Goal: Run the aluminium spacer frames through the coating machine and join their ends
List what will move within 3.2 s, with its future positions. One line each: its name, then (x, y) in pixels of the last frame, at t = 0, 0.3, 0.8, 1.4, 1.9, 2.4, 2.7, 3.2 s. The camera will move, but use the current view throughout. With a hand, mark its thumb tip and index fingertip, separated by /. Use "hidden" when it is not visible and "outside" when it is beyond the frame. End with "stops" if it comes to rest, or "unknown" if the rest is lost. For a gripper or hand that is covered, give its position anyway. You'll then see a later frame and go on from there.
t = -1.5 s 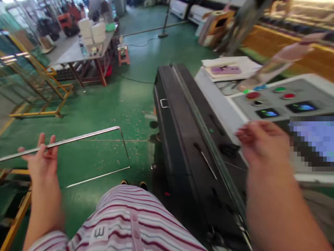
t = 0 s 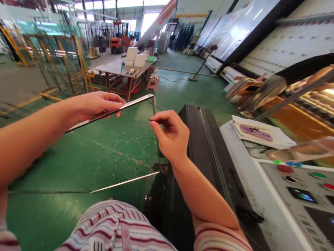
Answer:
rectangular aluminium spacer frame: hidden (116, 104) (109, 104) (112, 104) (115, 108) (121, 108) (124, 107) (124, 108)
right hand: (154, 121)/(152, 121) (129, 113)/(125, 113) (111, 107)/(111, 112) (115, 104)/(116, 110) (117, 112)/(116, 109) (126, 113)/(123, 112) (129, 112)/(127, 112) (128, 112)/(125, 108)

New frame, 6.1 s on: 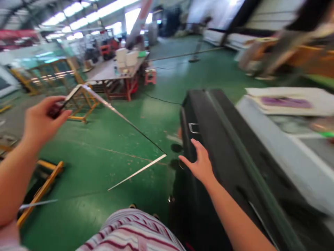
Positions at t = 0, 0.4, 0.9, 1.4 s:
rectangular aluminium spacer frame: (99, 100) (68, 95) (77, 105) (80, 113)
left hand: (68, 112)/(63, 100) (45, 114)/(47, 104) (49, 126)/(50, 111) (38, 137)/(49, 128)
right hand: (182, 155)/(193, 141) (132, 142)/(133, 140) (133, 157)/(133, 158) (132, 166)/(132, 166)

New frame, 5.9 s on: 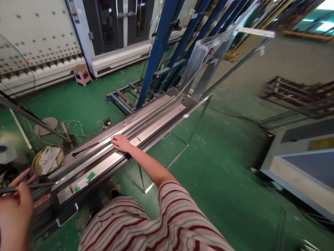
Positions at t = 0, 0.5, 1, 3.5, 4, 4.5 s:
rectangular aluminium spacer frame: (83, 160) (101, 153) (97, 157) (36, 201) outside outside
right hand: (111, 147)/(112, 144) (134, 131)/(143, 125) (130, 133)/(138, 130) (42, 184)/(40, 187) unknown

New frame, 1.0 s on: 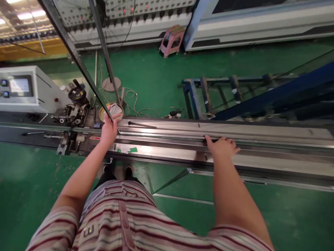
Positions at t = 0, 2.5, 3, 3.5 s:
rectangular aluminium spacer frame: (157, 137) (95, 134) (66, 134) (40, 135)
left hand: (116, 120)/(108, 107) (25, 146)/(19, 144) (29, 166)/(27, 162) (22, 171)/(22, 168)
right hand: (207, 137)/(222, 139) (104, 126)/(102, 127) unknown

